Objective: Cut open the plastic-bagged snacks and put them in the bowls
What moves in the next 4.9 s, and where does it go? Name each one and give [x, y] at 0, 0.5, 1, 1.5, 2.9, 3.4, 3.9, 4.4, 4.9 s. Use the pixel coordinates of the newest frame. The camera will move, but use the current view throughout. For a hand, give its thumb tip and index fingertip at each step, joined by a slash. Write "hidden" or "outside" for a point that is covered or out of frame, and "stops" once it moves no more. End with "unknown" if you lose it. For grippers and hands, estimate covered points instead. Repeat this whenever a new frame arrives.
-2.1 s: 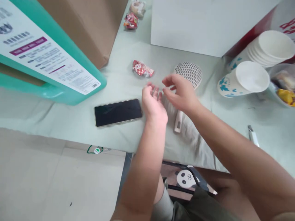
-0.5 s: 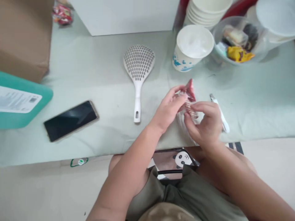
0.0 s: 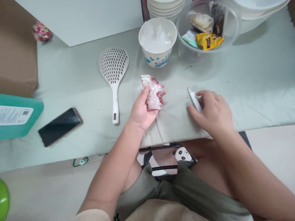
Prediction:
red and white snack packets: [153, 93] [161, 92] [164, 94] [162, 93] [145, 88] [142, 88] [134, 85] [151, 91] [162, 97]
clear plastic wrap: [152, 94] [162, 94] [164, 95] [162, 95] [145, 89] [142, 89] [135, 86] [152, 93] [170, 102]
white utility knife: [196, 103] [183, 108] [172, 113] [170, 115] [161, 119] [159, 120] [158, 119] [188, 98] [191, 104]
left hand: [148, 83]/[156, 83] [166, 92]/[166, 85] [160, 85]/[168, 85] [157, 85]/[165, 85] [133, 78]/[141, 71] [128, 81]/[139, 76] [118, 77]/[125, 67] [150, 95]/[152, 77] [165, 114]/[168, 84]
right hand: [191, 105]/[194, 96] [177, 101]/[176, 105] [165, 104]/[167, 109] [162, 105]/[167, 116] [156, 116]/[166, 123] [155, 118]/[166, 125] [155, 120]/[165, 125] [181, 98]/[184, 89] [177, 102]/[178, 107]

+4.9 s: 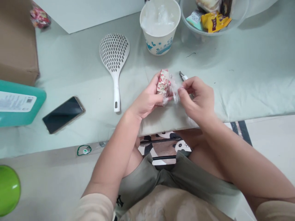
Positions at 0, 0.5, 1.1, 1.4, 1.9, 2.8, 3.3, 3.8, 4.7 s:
red and white snack packets: [163, 85] [162, 91] [163, 84] [155, 84] [161, 90] [154, 84] [155, 91] [156, 89] [159, 86]
clear plastic wrap: [171, 90] [181, 83] [169, 67] [158, 70] [165, 72] [160, 79] [158, 82] [156, 73] [162, 74]
left hand: [165, 101]/[169, 71] [158, 101]/[169, 88] [165, 80]/[169, 70] [152, 75]/[158, 68] [160, 78]/[165, 75] [150, 72]/[157, 68] [155, 81]/[156, 78] unknown
right hand: [177, 88]/[179, 93] [196, 72]/[194, 80] [164, 101]/[163, 101] [163, 104]/[162, 108] [165, 97]/[171, 98] [184, 86]/[185, 85] [164, 95]/[162, 93] [145, 109]/[134, 111] [170, 88]/[171, 82]

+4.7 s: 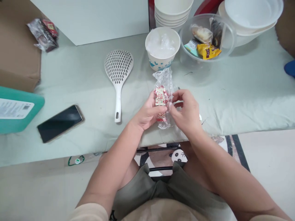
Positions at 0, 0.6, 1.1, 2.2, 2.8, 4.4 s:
red and white snack packets: [161, 101] [163, 102] [164, 102] [169, 101] [184, 92] [191, 41]
clear plastic wrap: [165, 91] [170, 89] [166, 95] [155, 104] [154, 101] [151, 100]
left hand: [171, 108]/[165, 91] [170, 110]/[170, 96] [152, 108]/[168, 94] [142, 102]/[154, 78] [135, 102]/[146, 75] [135, 100]/[147, 72]
right hand: [171, 103]/[172, 98] [158, 109]/[159, 109] [159, 108]/[162, 97] [166, 98]/[167, 95] [185, 84]/[183, 87] [191, 48]/[193, 33]

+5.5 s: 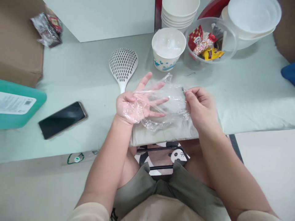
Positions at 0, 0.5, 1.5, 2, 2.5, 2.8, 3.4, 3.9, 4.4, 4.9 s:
clear plastic wrap: [159, 103] [169, 92] [159, 102] [158, 107] [153, 102] [153, 106] [162, 102] [158, 104] [162, 100] [166, 100]
left hand: [139, 99]/[152, 73] [131, 76]/[158, 85] [138, 85]/[152, 84] [136, 88]/[146, 91] [131, 83]/[143, 80] [134, 90]/[144, 83] [135, 96]/[141, 88] [138, 96]/[140, 91] [138, 92]/[137, 94] [132, 84]/[140, 92]
right hand: [184, 92]/[186, 97] [209, 78]/[205, 91] [178, 92]/[180, 91] [189, 86]/[192, 87] [190, 84]/[178, 96] [170, 101]/[169, 100] [181, 100]/[181, 93] [178, 105]/[179, 100] [185, 93]/[185, 94] [198, 92]/[192, 100]

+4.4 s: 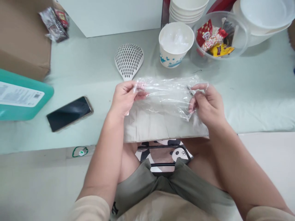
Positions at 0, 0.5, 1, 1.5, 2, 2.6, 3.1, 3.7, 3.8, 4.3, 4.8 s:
clear plastic wrap: [167, 96] [171, 96] [170, 93] [173, 87] [170, 95] [166, 95] [165, 93] [165, 94] [165, 95] [163, 95] [160, 95]
left hand: [143, 88]/[142, 90] [138, 79]/[145, 88] [151, 92]/[149, 82] [149, 86]/[140, 71] [151, 87]/[146, 85] [152, 84]/[146, 86] [149, 91]/[146, 84] [143, 86]/[140, 85] [141, 83]/[138, 86] [146, 89]/[138, 83] [143, 90]/[137, 79]
right hand: [191, 90]/[191, 91] [205, 89]/[198, 97] [192, 92]/[195, 88] [198, 88]/[207, 81] [196, 88]/[194, 83] [185, 93]/[187, 96] [180, 102]/[182, 98] [188, 95]/[191, 92] [190, 94]/[193, 94] [197, 86]/[185, 104] [176, 110]/[177, 97]

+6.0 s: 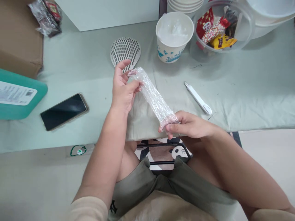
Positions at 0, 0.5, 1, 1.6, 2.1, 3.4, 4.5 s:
clear plastic wrap: [154, 98] [174, 104] [181, 97] [170, 110] [175, 97] [174, 101] [174, 93]
left hand: [143, 78]/[129, 62] [166, 106]/[171, 90] [175, 106]/[172, 99] [172, 116]/[170, 110] [167, 103]/[177, 91] [171, 106]/[174, 79] [178, 94]/[173, 93]
right hand: [162, 131]/[158, 135] [178, 114]/[167, 125] [188, 92]/[175, 82] [175, 96]/[171, 99] [175, 105]/[174, 118] [173, 113]/[174, 117] [176, 94]/[178, 94]

